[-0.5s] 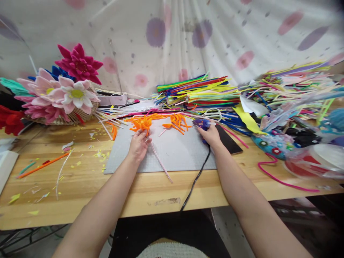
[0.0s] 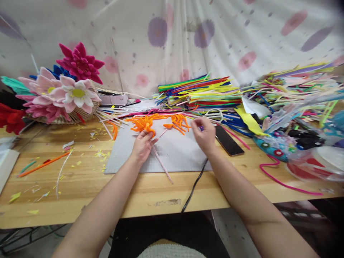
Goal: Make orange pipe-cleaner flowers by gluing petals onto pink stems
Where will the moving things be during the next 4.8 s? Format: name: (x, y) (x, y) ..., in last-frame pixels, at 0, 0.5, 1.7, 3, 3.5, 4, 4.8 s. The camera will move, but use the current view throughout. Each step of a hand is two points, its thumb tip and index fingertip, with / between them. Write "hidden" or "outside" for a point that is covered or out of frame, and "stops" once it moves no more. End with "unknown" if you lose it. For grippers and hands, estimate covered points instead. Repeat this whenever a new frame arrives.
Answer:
orange pipe-cleaner flower on pink stem: (145, 128) (146, 127) (151, 129) stops
left hand: (154, 132)/(150, 131) (156, 134)/(154, 130) (149, 129)/(157, 134) (156, 129)/(159, 137) (157, 132)/(159, 139) (159, 135)/(159, 142) unknown
right hand: (192, 122)/(193, 123) (156, 130)/(157, 132) (162, 121)/(166, 125) (156, 130)/(158, 130) (156, 130)/(157, 130) (159, 127)/(160, 128) (158, 129)/(160, 119)

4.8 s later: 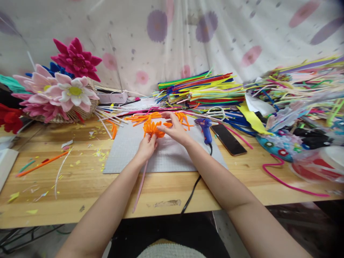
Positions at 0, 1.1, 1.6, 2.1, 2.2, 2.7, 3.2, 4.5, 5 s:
right hand: (157, 128)/(159, 117) (157, 129)/(159, 127) (156, 132)/(158, 131) (158, 128)/(159, 125) (157, 132)/(157, 129) (159, 133)/(158, 133) (160, 133)/(156, 134) (161, 121)/(163, 126) (163, 125)/(164, 126)

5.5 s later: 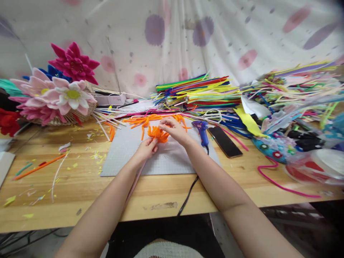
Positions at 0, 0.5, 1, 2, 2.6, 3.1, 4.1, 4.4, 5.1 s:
orange pipe-cleaner flower on pink stem: (158, 135) (150, 129) (148, 125) (129, 109) (134, 130) (139, 131) stops
left hand: (160, 137)/(158, 145) (147, 133)/(153, 135) (146, 129)/(152, 130) (131, 119)/(123, 121) (133, 132)/(131, 132) (135, 139)/(137, 140) (141, 136)/(141, 136) (142, 136)/(142, 136) (144, 137)/(145, 139)
right hand: (159, 126)/(160, 127) (164, 122)/(163, 121) (162, 121)/(162, 120) (158, 134)/(159, 134) (157, 137)/(157, 139) (155, 139)/(157, 140) (246, 150)/(238, 146) (236, 146)/(228, 135) (227, 136)/(226, 134)

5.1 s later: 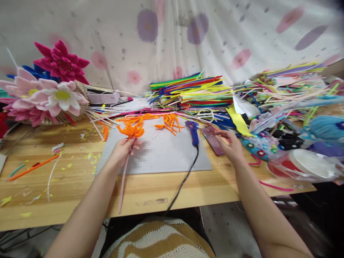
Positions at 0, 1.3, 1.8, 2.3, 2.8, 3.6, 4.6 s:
orange pipe-cleaner flower on pink stem: (132, 132) (147, 125) (136, 122) (134, 126) stops
left hand: (137, 138)/(138, 140) (151, 130)/(148, 138) (141, 128)/(141, 129) (135, 127)/(140, 128) (135, 127)/(138, 129) (135, 128)/(140, 131) (140, 128)/(143, 130)
right hand: (216, 137)/(215, 135) (147, 129)/(143, 134) (140, 135)/(142, 139) (139, 140)/(141, 144) (138, 140)/(142, 144) stops

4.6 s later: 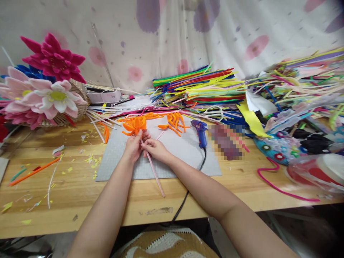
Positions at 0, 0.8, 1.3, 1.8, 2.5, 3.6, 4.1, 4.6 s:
left hand: (142, 129)/(145, 131) (137, 129)/(142, 127) (136, 130)/(139, 131) (134, 129)/(138, 127) (131, 131)/(137, 130) stops

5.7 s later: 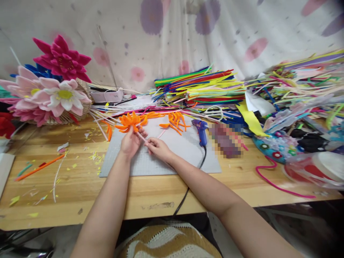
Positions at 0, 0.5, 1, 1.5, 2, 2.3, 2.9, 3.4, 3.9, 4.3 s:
orange pipe-cleaner flower on pink stem: (132, 124) (153, 124) (165, 122) (163, 120) (162, 120) (162, 121) (163, 121) (165, 121) (159, 122) (159, 122)
left hand: (134, 125)/(140, 128) (153, 134)/(154, 137) (159, 139)/(161, 140) (159, 137)/(159, 139) stops
right hand: (145, 144)/(146, 147) (153, 130)/(150, 136) (159, 127)/(160, 130) (160, 123)/(161, 126) (160, 122)/(160, 127) (160, 124)/(157, 126) (160, 123)/(158, 126) (162, 123)/(161, 126) (157, 125)/(157, 128) (156, 125)/(155, 129)

